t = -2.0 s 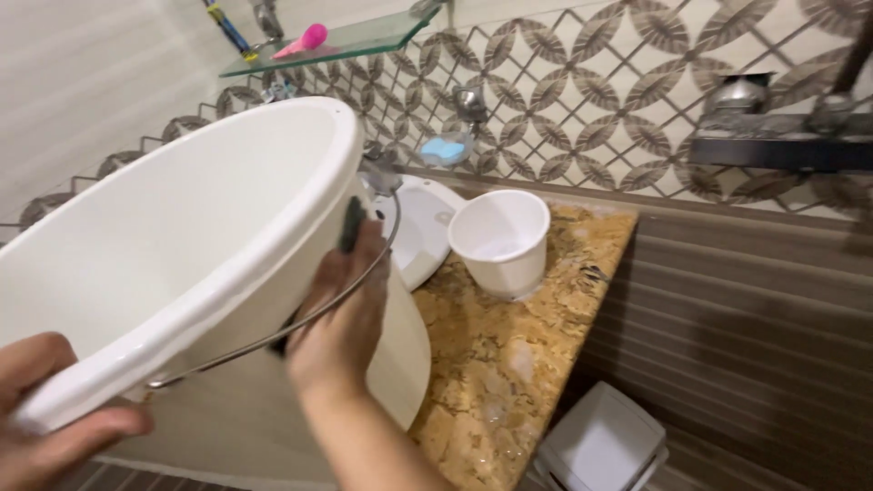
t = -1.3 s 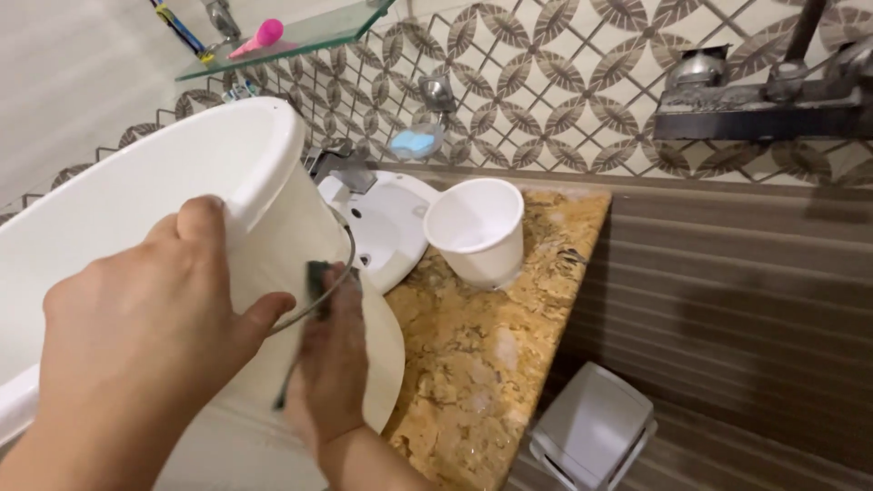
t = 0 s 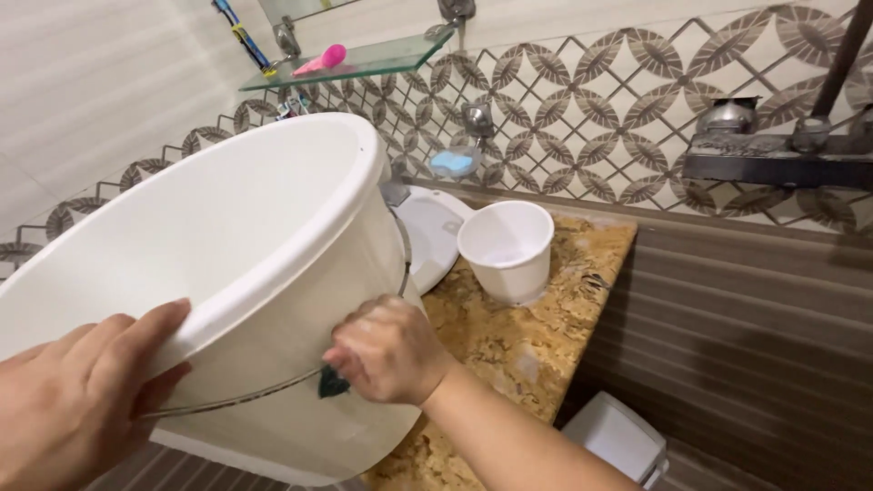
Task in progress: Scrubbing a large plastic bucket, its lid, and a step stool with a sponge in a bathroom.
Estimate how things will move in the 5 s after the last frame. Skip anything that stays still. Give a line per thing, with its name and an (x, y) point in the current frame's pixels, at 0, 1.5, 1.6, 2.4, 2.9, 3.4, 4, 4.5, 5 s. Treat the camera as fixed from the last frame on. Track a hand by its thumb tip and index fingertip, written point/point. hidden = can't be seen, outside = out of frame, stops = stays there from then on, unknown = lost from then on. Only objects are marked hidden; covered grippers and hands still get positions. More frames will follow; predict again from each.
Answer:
large white plastic bucket: (225, 293) (252, 275) (264, 274) (278, 274) (251, 287) (275, 260) (246, 233) (280, 248) (248, 272)
dark green scouring pad: (336, 378) (371, 270) (343, 266) (346, 288) (393, 342) (388, 303) (354, 261) (349, 306) (374, 239)
left hand: (184, 370)/(172, 299) (290, 337)/(222, 312) (287, 339)/(220, 312) (310, 342)/(236, 317) (214, 380)/(174, 361) (343, 268)/(291, 250) (354, 281)/(307, 200) (327, 293)/(251, 268) (211, 360)/(182, 356)
right hand: (325, 353)/(351, 361) (412, 241)/(391, 221) (376, 262)/(363, 236) (321, 302)/(355, 245) (409, 299)/(410, 281) (395, 263)/(405, 250) (398, 183)/(370, 190) (402, 288)/(379, 277) (399, 228)/(372, 218)

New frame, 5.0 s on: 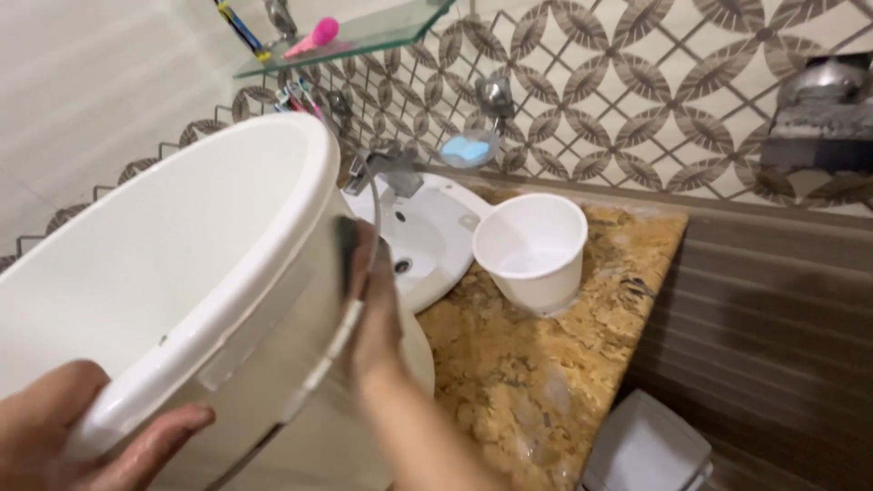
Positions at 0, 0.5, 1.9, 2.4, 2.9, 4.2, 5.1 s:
large white plastic bucket: (205, 307) (190, 318) (203, 288) (176, 304) (208, 305) (199, 314) (209, 310)
dark green scouring pad: (349, 259) (358, 348) (378, 375) (284, 289) (302, 287) (378, 320) (394, 348)
left hand: (162, 419)/(127, 418) (146, 417)/(98, 409) (254, 347)/(199, 305) (331, 312)/(244, 298) (215, 383)/(163, 358) (180, 414)/(155, 370) (162, 422)/(143, 389)
right hand: (376, 247)/(348, 231) (379, 295)/(378, 281) (394, 356)/(391, 338) (223, 340)/(294, 261) (332, 252)/(345, 236) (384, 270)/(370, 278) (391, 298)/(376, 310)

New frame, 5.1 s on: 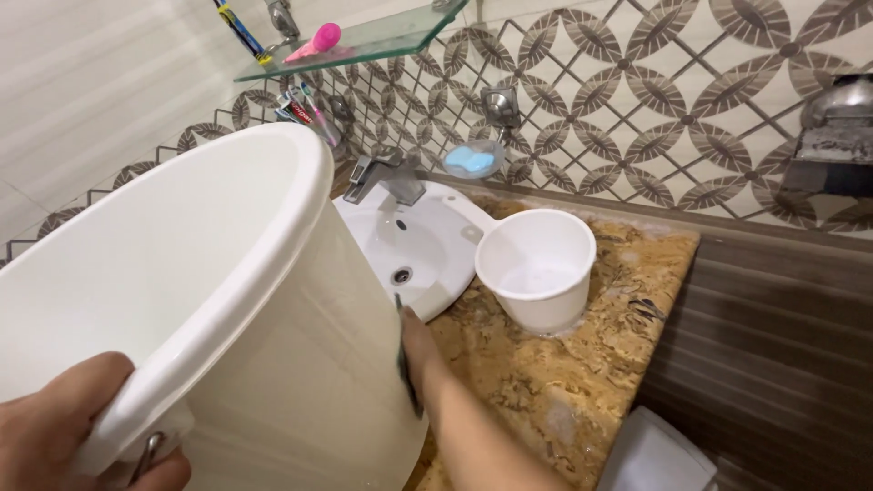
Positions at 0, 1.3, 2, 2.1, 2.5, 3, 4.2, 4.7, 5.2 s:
large white plastic bucket: (218, 321) outside (24, 484) (29, 474) outside outside outside outside (335, 327)
dark green scouring pad: (406, 357) hidden hidden outside (170, 459) outside outside outside (139, 381)
left hand: (169, 440)/(149, 405) (35, 472)/(16, 461) outside outside outside outside unknown
right hand: (404, 305)/(387, 317) (47, 437)/(95, 413) outside outside/(188, 478) (129, 454)/(221, 440) outside unknown

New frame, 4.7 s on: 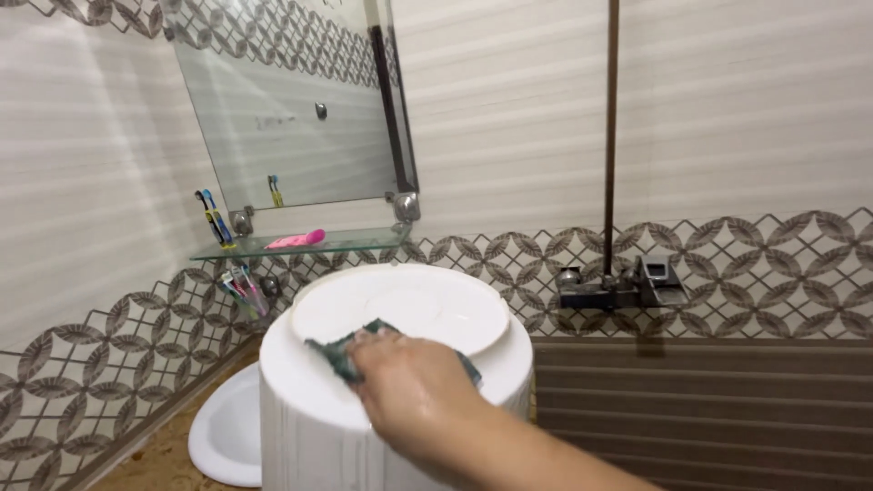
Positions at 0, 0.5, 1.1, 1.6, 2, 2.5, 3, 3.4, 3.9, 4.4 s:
large white plastic bucket: (396, 389) (416, 387) (438, 398) (437, 388) (435, 383) (405, 399) (398, 392) (397, 394) (408, 376) (444, 361)
dark green scouring pad: (368, 352) (371, 375) (448, 363) (404, 373) (430, 345) (480, 302) (486, 382) (479, 308) (451, 308) (440, 319)
right hand: (364, 379)/(364, 356) (358, 418)/(359, 376) (462, 387)/(460, 370) (409, 402)/(419, 382) (380, 379)/(392, 376) (502, 292)/(504, 286) (469, 421)/(514, 362) (476, 289)/(491, 284) (445, 313)/(449, 290) (435, 331)/(412, 302)

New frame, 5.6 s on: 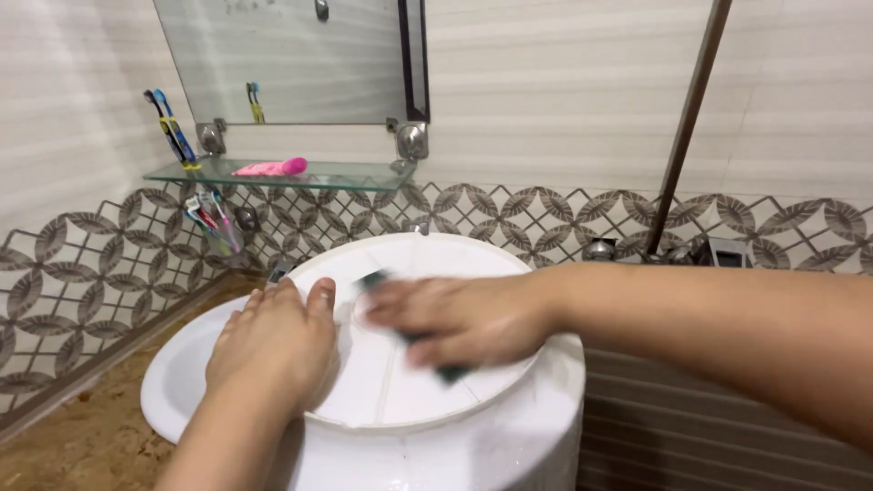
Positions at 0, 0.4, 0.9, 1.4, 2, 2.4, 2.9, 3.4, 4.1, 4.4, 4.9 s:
large white plastic bucket: (430, 382) (431, 379) (419, 389) (418, 385) (399, 380) (322, 387) (328, 391) (341, 370) (367, 398) (371, 425) (400, 386)
dark green scouring pad: (409, 327) (345, 281) (396, 310) (474, 405) (479, 384) (392, 429) (449, 333) (358, 290) (448, 249) (359, 314) (383, 284)
left hand: (318, 284)/(280, 289) (315, 280)/(284, 259) (318, 297)/(327, 287) (313, 271)/(303, 293) (309, 297)/(318, 288) (373, 335)/(393, 305) (408, 375)/(357, 310) (451, 371)/(336, 313) (340, 347)/(332, 347) (311, 272)/(279, 285) (275, 375)/(259, 321)
right hand: (410, 360)/(372, 313) (313, 369)/(291, 332) (370, 333)/(367, 296) (478, 448)/(441, 425) (465, 433)/(465, 410) (365, 484)/(374, 416) (434, 314)/(423, 294) (326, 278)/(339, 272) (348, 277)/(395, 231) (318, 410)/(301, 415) (345, 301)/(367, 259)

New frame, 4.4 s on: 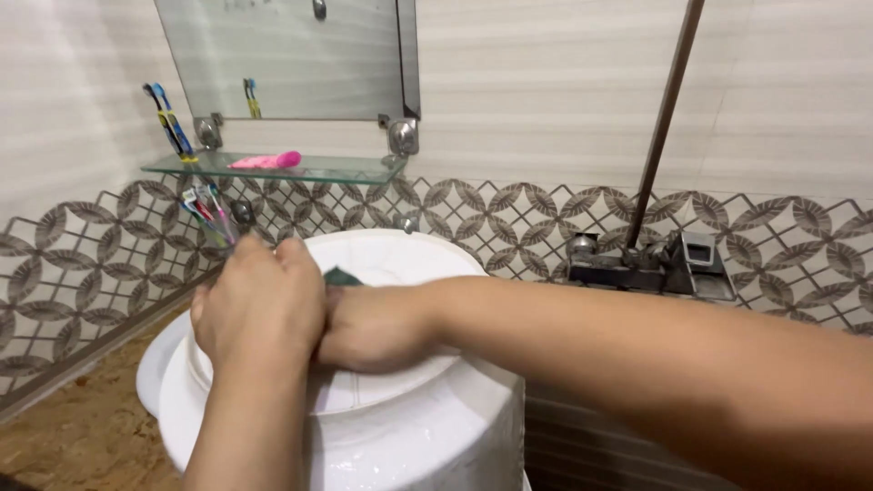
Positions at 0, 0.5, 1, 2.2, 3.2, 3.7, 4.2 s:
large white plastic bucket: (355, 382) (383, 351) (392, 358) (405, 366) hidden hidden (419, 373)
dark green scouring pad: (341, 281) (365, 257) (291, 327) (318, 341) (319, 344) outside outside
left hand: (294, 243)/(265, 257) (265, 342)/(248, 294) (237, 317)/(191, 278) (249, 317)/(250, 281) unknown
right hand: (303, 365)/(290, 374) (329, 271)/(350, 234) (290, 360)/(250, 323) (302, 366)/(281, 324) (286, 393)/(289, 352) outside outside

